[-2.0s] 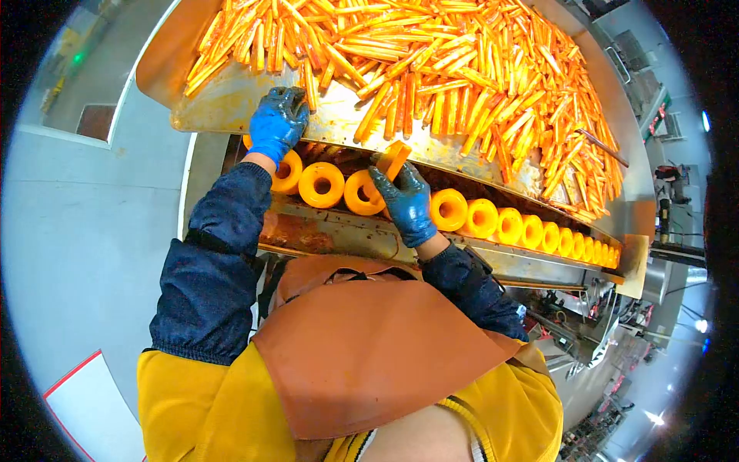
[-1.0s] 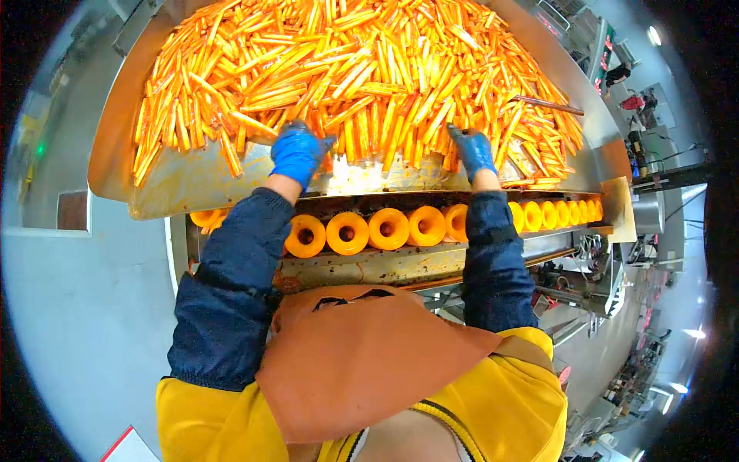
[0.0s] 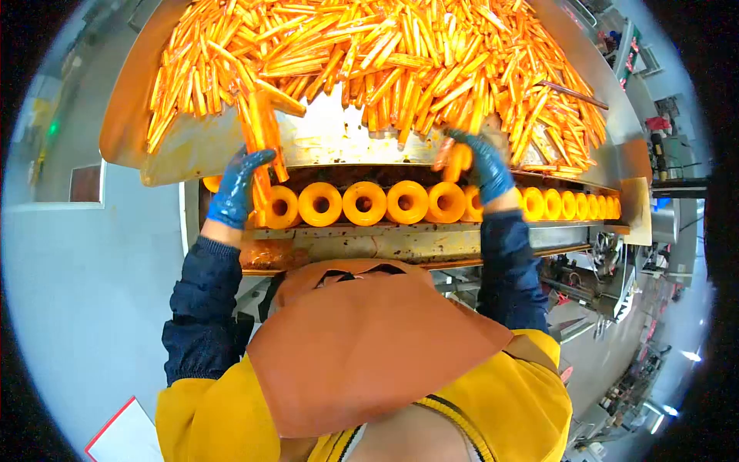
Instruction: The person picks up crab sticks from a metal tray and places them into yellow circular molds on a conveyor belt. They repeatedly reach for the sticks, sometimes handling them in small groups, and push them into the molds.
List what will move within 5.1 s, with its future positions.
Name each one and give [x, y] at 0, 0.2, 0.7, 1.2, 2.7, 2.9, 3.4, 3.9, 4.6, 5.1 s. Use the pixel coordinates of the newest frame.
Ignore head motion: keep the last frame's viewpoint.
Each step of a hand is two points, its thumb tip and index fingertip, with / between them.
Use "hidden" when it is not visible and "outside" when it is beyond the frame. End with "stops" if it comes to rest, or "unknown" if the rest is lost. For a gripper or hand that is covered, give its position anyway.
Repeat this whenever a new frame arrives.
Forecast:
large bunch of orange crab sticks: [262, 152] [250, 174] [237, 217] [229, 230] [216, 239] [200, 218] [202, 206] [206, 204] [194, 209] [210, 198]
bunch of orange crab sticks: [458, 150] [383, 184] [340, 188] [326, 187] [275, 189] hidden hidden hidden hidden hidden
left hand: [272, 156]/[276, 140] [257, 180]/[260, 166] [245, 223]/[244, 205] [238, 237]/[238, 221] [213, 220]/[214, 210] [190, 205]/[193, 192] [192, 198]/[194, 180] [209, 196]/[209, 183] [193, 195]/[194, 180] [214, 183]/[218, 183]
right hand: [458, 137]/[452, 130] [374, 181]/[373, 173] [330, 195]/[335, 188] [315, 192]/[321, 183] [274, 193]/[277, 177] [272, 211]/[273, 191] [414, 137]/[412, 127] [464, 124]/[465, 119] [456, 125]/[459, 121] [457, 125]/[460, 121]

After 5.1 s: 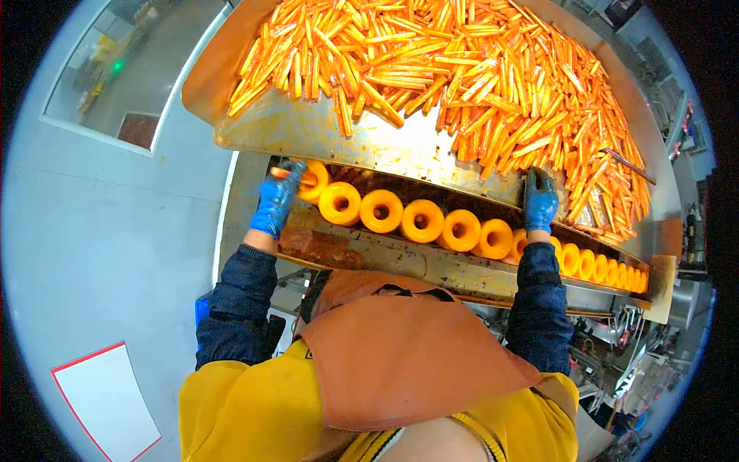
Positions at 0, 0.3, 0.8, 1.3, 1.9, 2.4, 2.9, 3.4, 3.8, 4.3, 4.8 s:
heap of orange crab sticks: [327, 58] [327, 58] [351, 40] [457, 106] [412, 106] stops
small bunch of orange crab sticks: hidden hidden hidden hidden [500, 159] [494, 193] [432, 190] hidden hidden hidden hidden
bunch of orange crab sticks: hidden hidden hidden hidden hidden hidden hidden [502, 161] [496, 155] [448, 194] [418, 192]
left hand: [301, 164]/[302, 165] [292, 129]/[272, 112] [349, 39]/[321, 21] [473, 88]/[481, 58] [379, 133]/[381, 122] [372, 139]/[368, 122] stops
right hand: [531, 173]/[533, 170] [531, 177]/[534, 172] [529, 175]/[532, 169] [532, 174]/[535, 170] [514, 156]/[501, 141] [493, 193]/[485, 184] [409, 200]/[407, 190] [470, 193]/[461, 170] [506, 159]/[501, 142] [442, 196]/[438, 187] [406, 198]/[402, 187]

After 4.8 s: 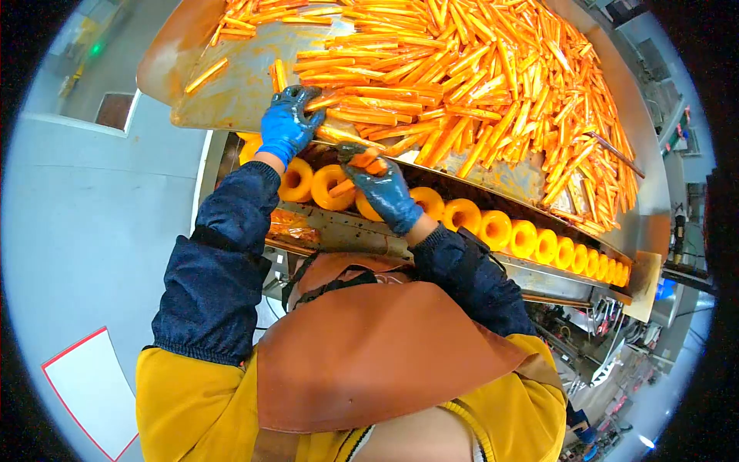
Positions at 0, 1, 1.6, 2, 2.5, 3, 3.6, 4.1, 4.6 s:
bunch of orange crab sticks: hidden [508, 101] [515, 95] [354, 167] [401, 167] [421, 196] [410, 189] [455, 189] [453, 163]
orange crab stick: hidden hidden hidden hidden [363, 195] [371, 201] [341, 192] hidden hidden
left hand: [319, 110]/[316, 91] [321, 111]/[317, 91] [321, 110]/[317, 90] [319, 111]/[316, 92] [321, 111]/[316, 92] [367, 185]/[371, 159] [336, 188]/[340, 177] [356, 158]/[359, 148] [338, 133]/[344, 109]
right hand: [351, 173]/[349, 161] [395, 157]/[391, 138] [490, 101]/[493, 88] [346, 181]/[352, 162] [387, 189]/[398, 174] [417, 207]/[421, 188] [398, 191]/[398, 176] [438, 191]/[437, 182] [430, 165]/[433, 160]

